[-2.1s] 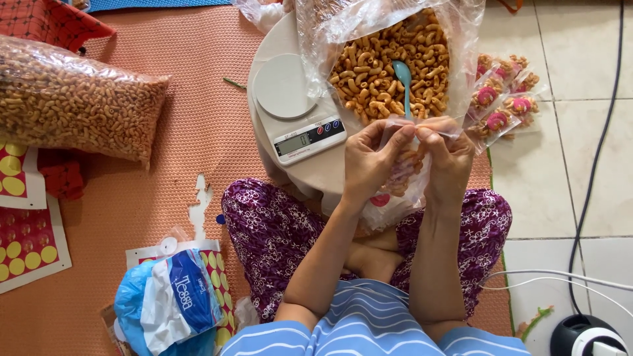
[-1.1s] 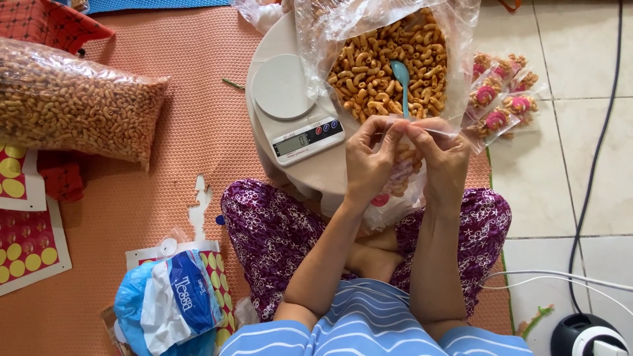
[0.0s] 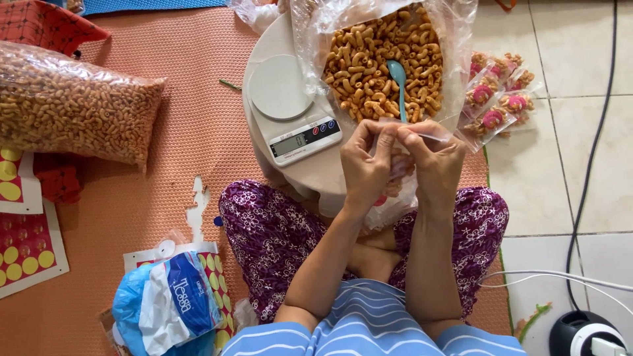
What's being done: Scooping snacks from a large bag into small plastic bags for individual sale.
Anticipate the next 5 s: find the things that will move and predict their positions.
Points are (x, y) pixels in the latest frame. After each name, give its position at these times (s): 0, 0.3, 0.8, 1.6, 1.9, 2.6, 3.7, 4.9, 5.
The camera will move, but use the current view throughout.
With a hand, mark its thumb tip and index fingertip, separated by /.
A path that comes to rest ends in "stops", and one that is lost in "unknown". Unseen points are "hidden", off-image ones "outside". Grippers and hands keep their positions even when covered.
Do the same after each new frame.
small clear snack-filled pouch with pink label: (402, 166) (400, 166) (398, 170) (397, 133) (311, 99) (289, 96) stops
left hand: (399, 126)/(397, 138) (397, 124)/(397, 136) (395, 124)/(397, 136) (365, 140)/(368, 118) (300, 127)/(289, 103) (283, 113)/(260, 100) (400, 177)/(406, 159) (282, 121)/(257, 96) (281, 119)/(258, 94)
right hand: (407, 132)/(410, 131) (410, 134)/(410, 133) (431, 135)/(432, 137) (426, 176)/(432, 169) (451, 154)/(458, 149) (482, 143)/(485, 132) (480, 138)/(489, 121) (477, 140)/(485, 125) (462, 141)/(468, 130)

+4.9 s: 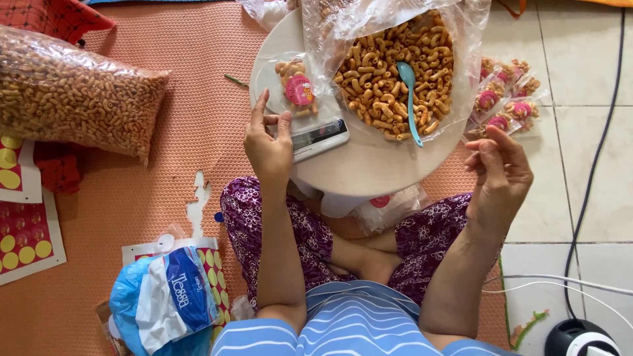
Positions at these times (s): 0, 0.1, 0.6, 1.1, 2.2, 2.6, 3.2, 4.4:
small clear snack-filled pouch with pink label: (299, 94) (298, 93) (421, 134) (467, 147) (477, 91) stops
small clear zip pouch with pink label: hidden hidden hidden hidden (429, 205) (393, 156) (380, 145) (371, 151)
left hand: (289, 117)/(264, 91) (287, 116)/(266, 90) (392, 161)/(364, 130) (390, 209)/(392, 195) (418, 202)/(402, 155) (382, 158)/(356, 116) (362, 154)/(390, 123) (379, 162)/(401, 126)
right hand: (486, 144)/(494, 129) (471, 145)/(477, 134) (441, 161)/(440, 135) (470, 163)/(475, 157) (521, 158)/(512, 141) (413, 208)/(420, 181) (390, 186)/(393, 175) (402, 187)/(398, 188)

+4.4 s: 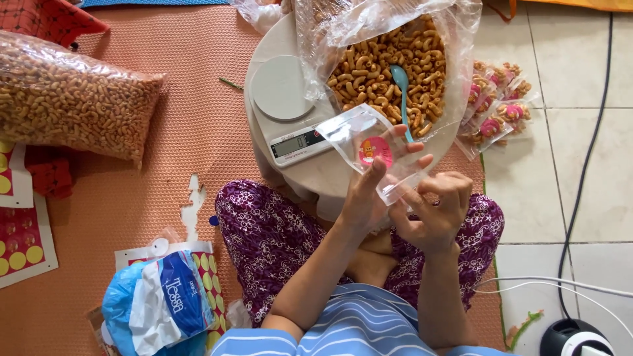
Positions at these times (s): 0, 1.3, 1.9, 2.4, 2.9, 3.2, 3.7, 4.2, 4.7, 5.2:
small clear zip pouch with pink label: (371, 151) (377, 159) (405, 121) (376, 136) (409, 202) (402, 198) (393, 225) (368, 186) (370, 209) (370, 198)
left hand: (379, 162)/(400, 126) (373, 156)/(369, 116) (357, 175)/(372, 102) (386, 159)/(354, 104) (434, 251)/(408, 156) (416, 240)/(407, 159) (398, 225)/(409, 185) (390, 208)/(384, 144) (389, 227)/(400, 190) (392, 215)/(388, 160)
right hand: (401, 187)/(397, 188) (370, 188)/(378, 184) (426, 174)/(428, 155) (408, 182)/(409, 158) (438, 188)/(430, 195) (442, 187)/(407, 192) (411, 199)/(406, 213) (389, 241)/(399, 142) (383, 220)/(385, 208) (415, 165)/(426, 162)

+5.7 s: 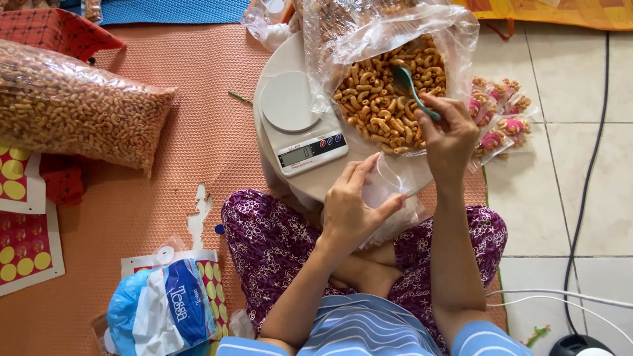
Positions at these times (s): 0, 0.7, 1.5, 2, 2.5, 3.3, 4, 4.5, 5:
small clear zip pouch with pink label: (383, 185) (385, 181) (378, 174) (374, 165) (375, 160) (373, 160) (373, 161) stops
teal plastic spoon: (414, 95) (395, 92) (442, 110) (443, 97) (452, 103) (454, 87) (416, 99) (451, 125) (435, 123)
left hand: (402, 200)/(378, 155) (404, 189)/(376, 150) (395, 183)/(369, 145) (390, 175)/(361, 138) (389, 164)/(363, 130) (394, 162)/(358, 127) (391, 167)/(360, 130) stops
right hand: (415, 113)/(424, 97) (405, 106)/(407, 110) (459, 101)/(467, 95) (479, 89)/(494, 83) (492, 84)/(513, 53) (473, 87)/(477, 81) (431, 110)/(427, 110) (470, 125)/(470, 120) (459, 122)/(460, 116)

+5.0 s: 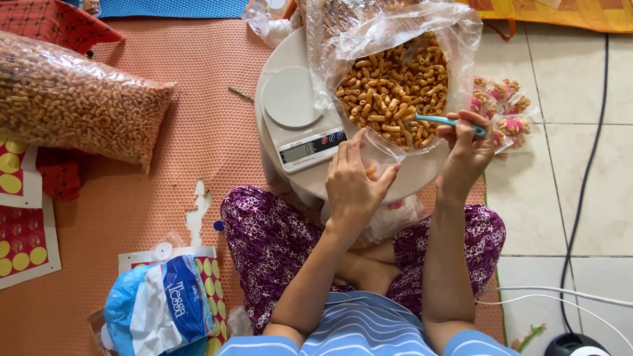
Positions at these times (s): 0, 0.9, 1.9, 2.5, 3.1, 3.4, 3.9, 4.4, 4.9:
small clear zip pouch with pink label: (377, 162) (381, 156) (380, 150) (390, 154) (377, 156) stops
teal plastic spoon: (439, 120) (459, 105) (423, 118) (430, 140) (476, 101) (445, 111) (444, 103) (454, 104) (455, 108)
left hand: (397, 167)/(364, 130) (396, 161)/(365, 124) (404, 157)/(365, 119) (418, 162)/(382, 116) (402, 164)/(365, 120) (396, 165)/(362, 125) (395, 162)/(362, 123) stops
right hand: (462, 119)/(463, 113) (505, 93)/(516, 76) (447, 100)/(456, 67) (451, 122)/(460, 93) (501, 105)/(504, 91) (469, 109)/(466, 100) (484, 108)/(484, 100) (489, 109)/(494, 95) (490, 110)/(497, 97)

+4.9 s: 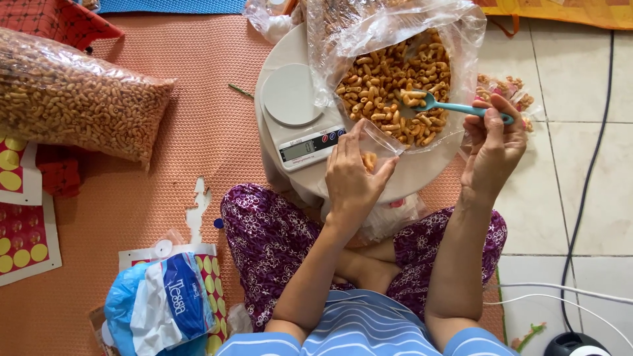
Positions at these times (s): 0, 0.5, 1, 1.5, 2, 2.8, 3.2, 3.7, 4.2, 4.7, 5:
teal plastic spoon: (455, 107) (454, 105) (446, 110) (460, 105) (445, 131) (471, 111) (441, 107) (461, 100) (458, 119) (424, 135) (440, 137)
left hand: (393, 160)/(360, 120) (393, 160)/(360, 119) (394, 159)/(361, 118) (392, 160)/(361, 118) (403, 159)/(367, 117) (392, 159)/(352, 118) (396, 164)/(365, 121) (396, 156)/(362, 113) (398, 154)/(366, 109) (407, 148)/(367, 108) (409, 148)/(360, 106)
right hand: (490, 110)/(498, 96) (489, 110)/(494, 97) (484, 112)/(488, 98) (507, 102)/(518, 89) (487, 126)/(495, 97) (499, 112)/(506, 97) (476, 105)/(478, 97) (512, 101)/(519, 88) (508, 110)/(516, 89) (452, 127)/(461, 95) (483, 142)/(496, 117)

